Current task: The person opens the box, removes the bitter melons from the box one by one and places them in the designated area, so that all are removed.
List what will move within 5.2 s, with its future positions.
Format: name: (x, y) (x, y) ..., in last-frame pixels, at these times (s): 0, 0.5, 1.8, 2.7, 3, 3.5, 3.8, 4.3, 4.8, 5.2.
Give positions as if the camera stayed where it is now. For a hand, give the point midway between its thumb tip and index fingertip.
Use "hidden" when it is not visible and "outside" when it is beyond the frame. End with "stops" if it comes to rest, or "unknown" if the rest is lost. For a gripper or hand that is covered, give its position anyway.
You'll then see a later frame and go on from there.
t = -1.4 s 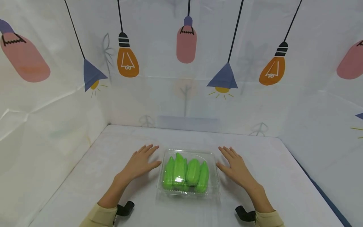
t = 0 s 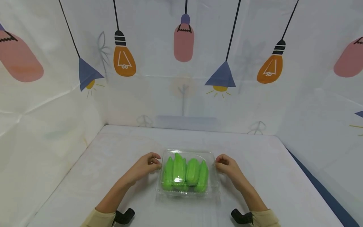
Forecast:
left hand: (160, 164) (159, 165) (158, 174) (159, 176) (159, 178) (159, 179) (159, 180) (159, 182) stops
right hand: (217, 166) (216, 167) (218, 178) (218, 179) (217, 181) (218, 183) (218, 185) (219, 185) stops

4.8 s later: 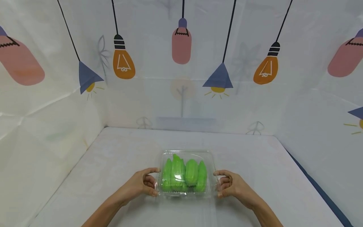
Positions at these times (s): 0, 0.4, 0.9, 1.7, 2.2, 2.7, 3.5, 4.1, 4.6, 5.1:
left hand: (158, 182) (157, 183) (158, 183) (158, 186) (158, 188) (158, 188) (158, 190) (158, 189) (158, 189) (158, 180)
right hand: (218, 186) (217, 187) (216, 187) (216, 188) (217, 189) (216, 193) (217, 192) (216, 193) (218, 192) (217, 186)

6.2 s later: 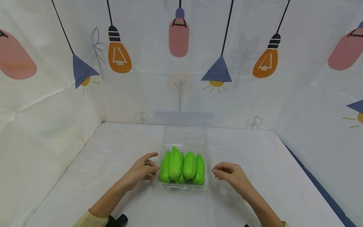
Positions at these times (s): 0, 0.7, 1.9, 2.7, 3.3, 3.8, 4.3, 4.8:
right hand: (214, 173) (212, 172) (201, 168) (190, 167) (185, 168) (186, 169) (191, 168) (193, 167)

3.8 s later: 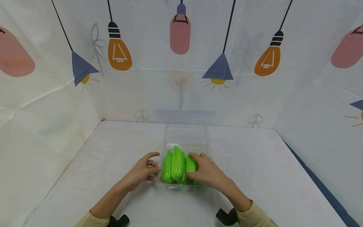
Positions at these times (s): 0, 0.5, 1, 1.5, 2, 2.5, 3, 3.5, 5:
green bitter melon: (191, 166) (193, 163) (194, 162) (196, 159) (202, 153) (207, 147) (212, 143) (216, 139) (217, 137)
right hand: (187, 167) (192, 167) (195, 166) (197, 163) (203, 157) (209, 152) (214, 146) (218, 142) (219, 138)

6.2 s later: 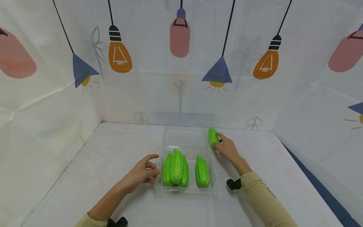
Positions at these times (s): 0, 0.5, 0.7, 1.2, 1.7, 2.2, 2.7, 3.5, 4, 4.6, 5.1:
right hand: (216, 139) (217, 138) (217, 136) (210, 135) (200, 139) (189, 148) (180, 158) (172, 163) (171, 165) (173, 164) (177, 161)

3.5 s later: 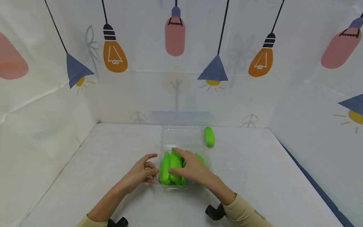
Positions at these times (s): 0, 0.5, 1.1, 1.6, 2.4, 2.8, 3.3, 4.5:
green bitter melon: (175, 165) (175, 165) (174, 163) (176, 159) (185, 151) (188, 149) (195, 144) (217, 135)
right hand: (170, 161) (168, 164) (171, 163) (175, 160) (186, 152) (190, 150) (197, 145) (220, 137)

